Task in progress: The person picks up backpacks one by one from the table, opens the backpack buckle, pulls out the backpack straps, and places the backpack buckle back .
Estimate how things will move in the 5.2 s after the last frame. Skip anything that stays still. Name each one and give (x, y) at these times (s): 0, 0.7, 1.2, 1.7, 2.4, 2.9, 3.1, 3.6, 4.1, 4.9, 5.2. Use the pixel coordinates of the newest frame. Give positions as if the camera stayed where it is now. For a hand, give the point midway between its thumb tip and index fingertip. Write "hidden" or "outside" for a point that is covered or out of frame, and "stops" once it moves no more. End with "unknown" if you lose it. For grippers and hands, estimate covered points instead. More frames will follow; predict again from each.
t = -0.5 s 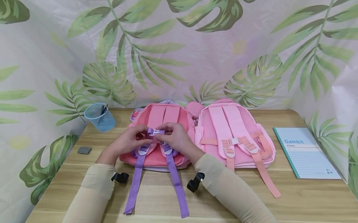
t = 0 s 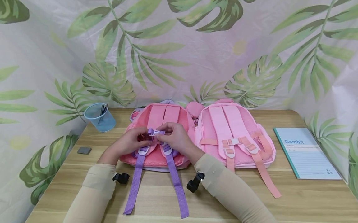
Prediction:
left hand: (147, 141) (147, 141) (147, 141) (148, 142) (144, 129) (146, 134) (145, 133) stops

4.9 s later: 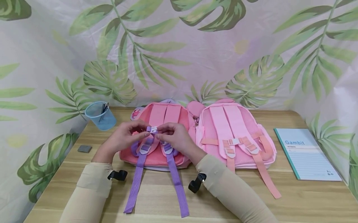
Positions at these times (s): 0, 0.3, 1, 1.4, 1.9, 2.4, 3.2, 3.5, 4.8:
left hand: (143, 132) (144, 132) (145, 133) (146, 136) (147, 141) (148, 141) (149, 141) (147, 133) (149, 128)

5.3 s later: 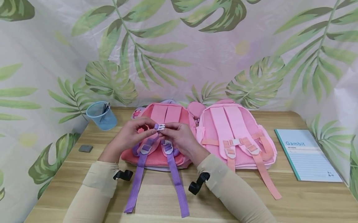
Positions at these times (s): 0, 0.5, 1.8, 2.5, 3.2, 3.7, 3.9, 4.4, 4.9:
purple backpack chest strap with white buckle: (158, 127) (158, 127) (163, 128) (165, 130) (172, 134) (171, 139) (172, 140) stops
left hand: (150, 129) (150, 130) (150, 140) stops
right hand: (155, 127) (156, 126) (160, 126) (164, 126) (174, 131) (181, 136) (182, 138) (182, 142) (182, 143)

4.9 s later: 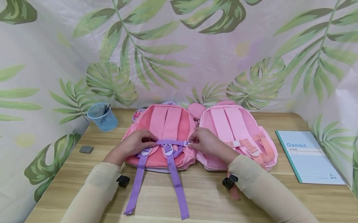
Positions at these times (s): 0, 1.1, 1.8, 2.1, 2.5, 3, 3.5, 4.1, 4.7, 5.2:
purple backpack chest strap with white buckle: (172, 142) (183, 142) stops
left hand: (151, 142) (168, 133) (204, 137) (213, 140) (223, 143) stops
right hand: (182, 144) (206, 138) (230, 139) (231, 142) (232, 143) (230, 143) (230, 143) (231, 142) (234, 141) (234, 139)

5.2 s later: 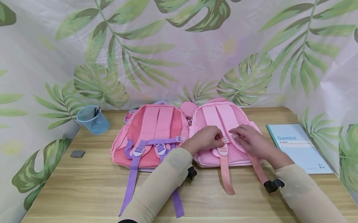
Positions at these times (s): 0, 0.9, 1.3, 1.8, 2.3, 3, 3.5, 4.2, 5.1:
peach backpack chest strap with white buckle: (226, 140) (227, 140) (226, 140) (226, 138) (224, 135) (223, 132) (224, 131) (225, 129) (224, 128)
left hand: (216, 142) (216, 142) (216, 142) (215, 140) (214, 137) (214, 135) (214, 134) (214, 133) (213, 130)
right hand: (225, 136) (230, 138) (229, 140) (230, 136) (225, 137) (220, 136) (220, 135) (222, 128) (223, 130)

